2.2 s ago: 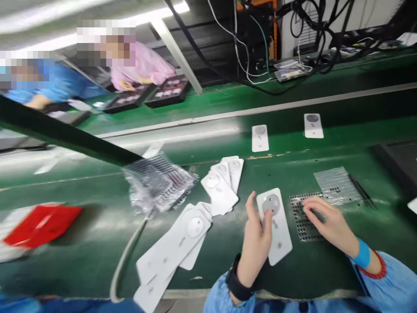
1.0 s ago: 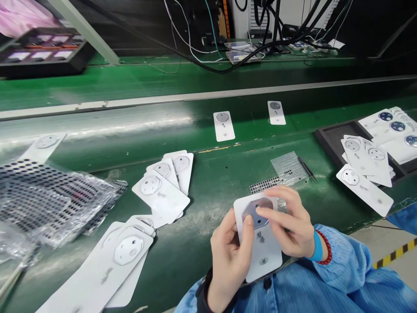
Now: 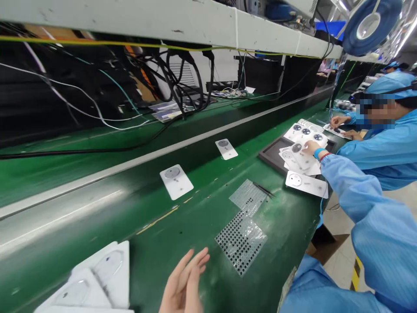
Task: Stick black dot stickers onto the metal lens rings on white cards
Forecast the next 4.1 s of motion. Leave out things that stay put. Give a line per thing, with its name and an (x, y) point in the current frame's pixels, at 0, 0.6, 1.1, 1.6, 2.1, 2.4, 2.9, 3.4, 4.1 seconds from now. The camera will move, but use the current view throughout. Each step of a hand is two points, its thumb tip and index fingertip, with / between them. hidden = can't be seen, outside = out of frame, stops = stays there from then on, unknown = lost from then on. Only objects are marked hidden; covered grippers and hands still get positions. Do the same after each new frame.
white card with metal lens ring: (226, 149) (228, 146) (184, 267) (208, 276) (208, 276) (208, 276) (194, 286) (192, 292) (200, 303)
clear sheet of black dot stickers: (240, 242) (240, 242) (240, 242) (230, 244) (232, 270) (232, 267) (237, 253) (219, 237) (219, 237)
right hand: (295, 138)/(295, 139) (227, 150)/(233, 147) (219, 264)/(218, 252) (236, 256)/(226, 256) (225, 255)/(222, 260) (228, 260)/(221, 266) (230, 244)/(228, 248) (213, 264)/(203, 276) (225, 279)/(204, 285)

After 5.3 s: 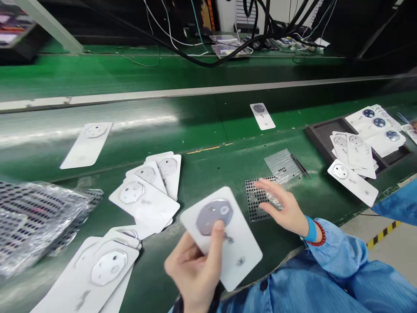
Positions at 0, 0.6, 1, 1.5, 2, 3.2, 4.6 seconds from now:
white card with metal lens ring: (222, 237) (250, 220) (250, 220) (250, 220) (250, 220) (251, 231) (254, 237)
clear sheet of black dot stickers: (263, 198) (257, 200) (254, 206) (251, 201) (250, 207) (263, 190) (263, 190)
left hand: (223, 218)/(217, 220) (254, 206)/(257, 212) (250, 202)/(250, 218) (249, 201)/(248, 210) (249, 205)/(250, 217) (245, 221)/(250, 212) (245, 231)/(253, 227)
right hand: (258, 210)/(255, 186) (260, 219)/(254, 209) (251, 213)/(247, 216) (247, 221)/(249, 219) (250, 214)/(244, 215) (254, 218)/(235, 218) (247, 226)/(252, 201)

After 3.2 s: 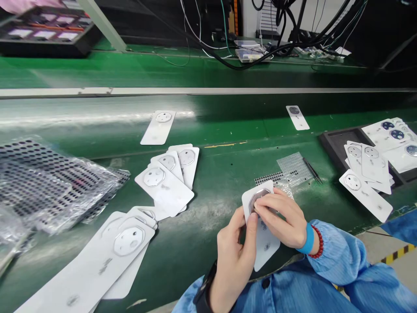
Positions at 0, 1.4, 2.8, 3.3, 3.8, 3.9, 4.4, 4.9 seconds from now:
white card with metal lens ring: (262, 225) (264, 231) (385, 160) (376, 164) stops
white card with metal lens ring: (298, 117) (298, 117) (298, 117) (322, 110) (276, 109) (266, 109) (234, 209) (252, 203)
clear sheet of black dot stickers: (272, 184) (272, 184) (272, 184) (272, 184) (272, 184) (272, 184) (270, 189) (266, 190)
left hand: (256, 216)/(261, 208) (256, 225)/(264, 222) (256, 188)/(249, 175) unknown
right hand: (266, 214)/(249, 210) (260, 219)/(266, 197) (379, 158)/(368, 164) (308, 116)/(312, 114) unknown

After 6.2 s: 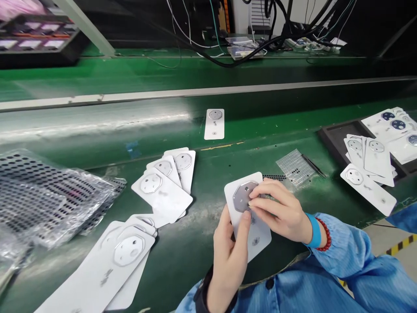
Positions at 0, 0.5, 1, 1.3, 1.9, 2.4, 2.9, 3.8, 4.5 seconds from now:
white card with metal lens ring: (248, 217) (249, 219) (245, 226) (248, 221) (247, 235) (223, 222) (254, 211) (233, 219) (252, 237)
clear sheet of black dot stickers: (275, 182) (275, 182) (275, 182) (275, 182) (275, 182) (267, 189) (265, 193) (257, 191) (262, 197)
left hand: (250, 211)/(247, 199) (250, 212)/(251, 206) (250, 213)/(248, 212) (253, 212)/(250, 208) (252, 223)/(249, 231) (223, 204)/(224, 199) (257, 203)/(263, 205) (230, 209)/(225, 199) (242, 220)/(254, 224)
right hand: (254, 209)/(248, 212) (266, 222)/(247, 217) (273, 211)/(256, 198) (268, 208)/(263, 191) (265, 216)/(259, 200) (273, 195)/(267, 190) (266, 204)/(260, 205) (267, 191)/(264, 196) (263, 222)/(239, 221)

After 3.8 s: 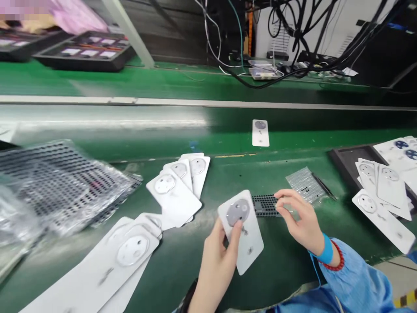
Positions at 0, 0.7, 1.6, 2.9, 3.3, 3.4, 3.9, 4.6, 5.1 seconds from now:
white card with metal lens ring: (241, 231) (264, 254) (321, 186) (386, 183) stops
white card with metal lens ring: (261, 133) (261, 133) (261, 133) (273, 131) (256, 144) (246, 152) (226, 221) (247, 218) (247, 218)
clear sheet of black dot stickers: (267, 205) (271, 212) (271, 212) (271, 212) (271, 212) (271, 212) (266, 218) (261, 208) (261, 209)
left hand: (239, 220)/(234, 209) (255, 235)/(265, 241) (256, 204)/(253, 189) (241, 204)/(243, 200) (238, 198)/(234, 190) (241, 195)/(221, 180) (229, 219)/(234, 221) (252, 215)/(257, 215) (251, 215)/(257, 216)
right hand: (278, 206)/(275, 211) (275, 240)/(252, 235) (337, 195)/(333, 193) (274, 133)/(279, 132) unknown

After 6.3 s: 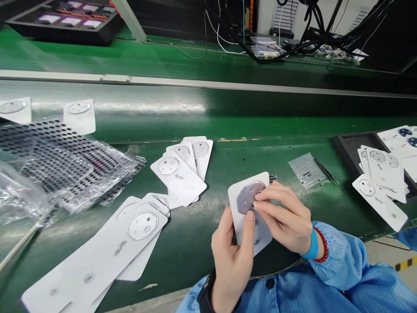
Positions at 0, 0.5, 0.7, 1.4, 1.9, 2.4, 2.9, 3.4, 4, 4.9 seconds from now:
white card with metal lens ring: (251, 215) (254, 221) (253, 224) (240, 220) (253, 206) (253, 206) (253, 206) (244, 209) (264, 228) (282, 200)
clear sheet of black dot stickers: (272, 179) (272, 179) (272, 179) (272, 179) (262, 197) (263, 202) (262, 200) (262, 188) (269, 178) (269, 178)
left hand: (251, 212)/(253, 207) (254, 216)/(255, 211) (255, 216)/(257, 206) (240, 209)/(232, 203) (242, 198)/(247, 209) (256, 195)/(260, 204) (260, 193)/(260, 200) (240, 196)/(225, 181) (250, 210)/(254, 209) unknown
right hand: (263, 208)/(250, 210) (260, 210)/(262, 209) (260, 212)/(261, 212) (267, 205)/(262, 188) (281, 205)/(270, 197) (263, 200)/(255, 204) (259, 207)/(253, 208) (265, 184)/(261, 186) (264, 219)/(248, 211) (288, 218)/(279, 209)

